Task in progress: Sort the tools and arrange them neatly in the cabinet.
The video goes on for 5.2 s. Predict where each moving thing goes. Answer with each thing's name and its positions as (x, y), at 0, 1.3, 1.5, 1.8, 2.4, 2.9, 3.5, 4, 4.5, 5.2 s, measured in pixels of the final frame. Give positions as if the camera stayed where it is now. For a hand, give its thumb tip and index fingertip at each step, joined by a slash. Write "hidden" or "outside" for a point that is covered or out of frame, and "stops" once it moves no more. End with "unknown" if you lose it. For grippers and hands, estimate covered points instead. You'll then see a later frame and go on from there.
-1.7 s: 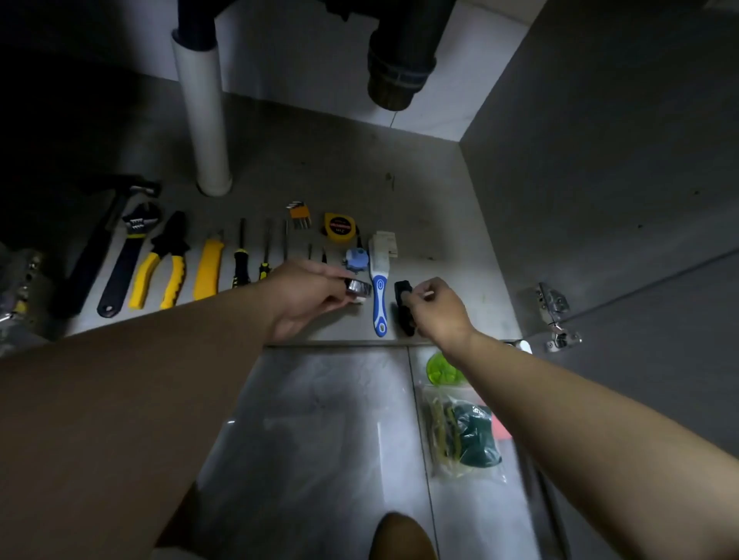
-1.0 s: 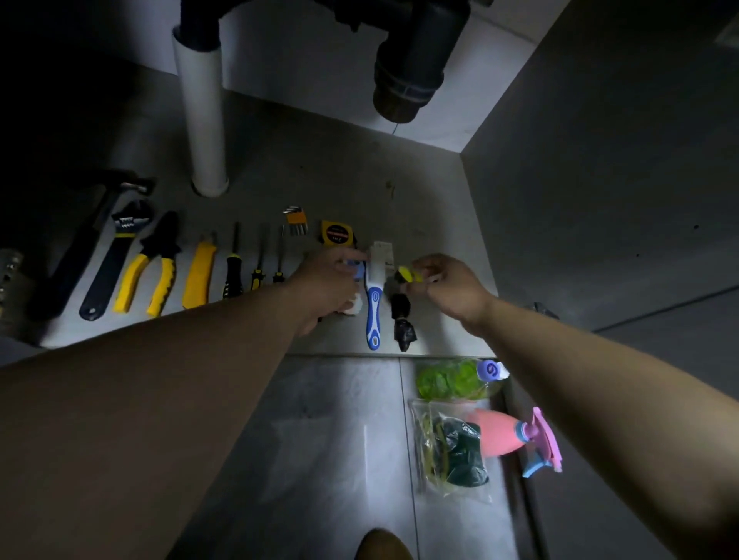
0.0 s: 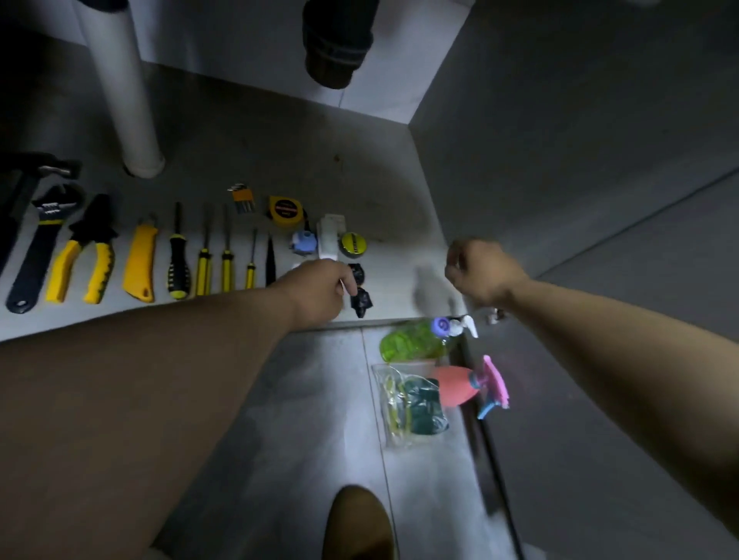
pink spray bottle: (462, 384) (450, 347) (402, 322) (354, 312) (332, 250) (334, 223) (337, 229) (359, 234) (402, 212) (395, 220)
clear bottle with purple cap: (411, 339) (411, 339) (411, 339) (411, 339) (423, 325) (450, 216) stops
left hand: (331, 289)/(353, 296) (452, 382)/(456, 295) (436, 372)/(430, 303) (383, 334)/(372, 288) (371, 251)/(342, 224) (364, 216)/(334, 188) (365, 226)/(341, 196) (391, 234)/(364, 201) (351, 220)/(341, 202) (342, 245)/(347, 232)
right hand: (449, 270)/(451, 270) (521, 308)/(521, 314) (494, 291)/(480, 290) (453, 297)/(448, 299) (447, 304)/(446, 297) (482, 184)/(474, 178) (468, 191)/(472, 175) (424, 133)/(413, 160) (421, 148)/(431, 160) (427, 179)/(439, 175)

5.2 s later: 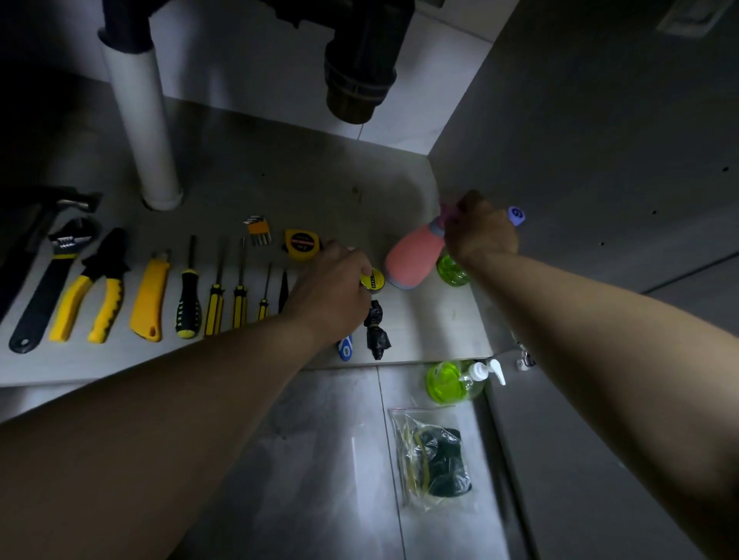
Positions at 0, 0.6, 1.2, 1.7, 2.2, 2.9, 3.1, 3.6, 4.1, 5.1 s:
green soap pump bottle: (456, 381) (456, 381) (461, 390) (473, 343) (473, 297) (496, 299) stops
bunch of bagged sponges: (433, 460) (433, 460) (433, 460) (433, 460) (433, 460) (433, 460) (431, 459) (457, 472) hidden hidden
left hand: (361, 284)/(366, 269) (405, 323)/(416, 316) (407, 358)/(417, 357) (407, 359)/(419, 359) (389, 355)/(402, 359) (399, 475)/(386, 452) (420, 490)/(396, 452) (456, 455)/(421, 446) unknown
right hand: (452, 214)/(464, 209) (498, 275)/(500, 288) (498, 374)/(492, 364) (532, 296)/(527, 295) (515, 272)/(510, 261) (448, 423)/(474, 425) (443, 440)/(455, 452) (480, 462)/(444, 460) unknown

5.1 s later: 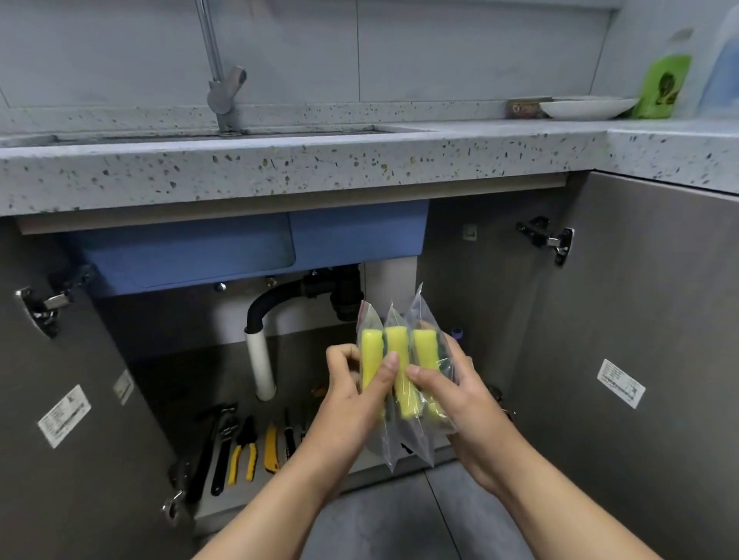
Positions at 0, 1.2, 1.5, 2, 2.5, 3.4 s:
bunch of bagged sponges: (401, 372) (386, 376) (385, 367) (443, 401) (442, 410) (436, 396)
left hand: (394, 354)/(375, 354) (416, 375)/(376, 350) (386, 352)/(369, 351) (443, 395)/(436, 396) (420, 376)/(420, 365) (435, 385)/(413, 364)
right hand: (404, 364)/(408, 325) (378, 410)/(417, 320) (422, 371)/(421, 371) (450, 412)/(447, 407) (449, 415)/(453, 421) (443, 396)/(452, 417)

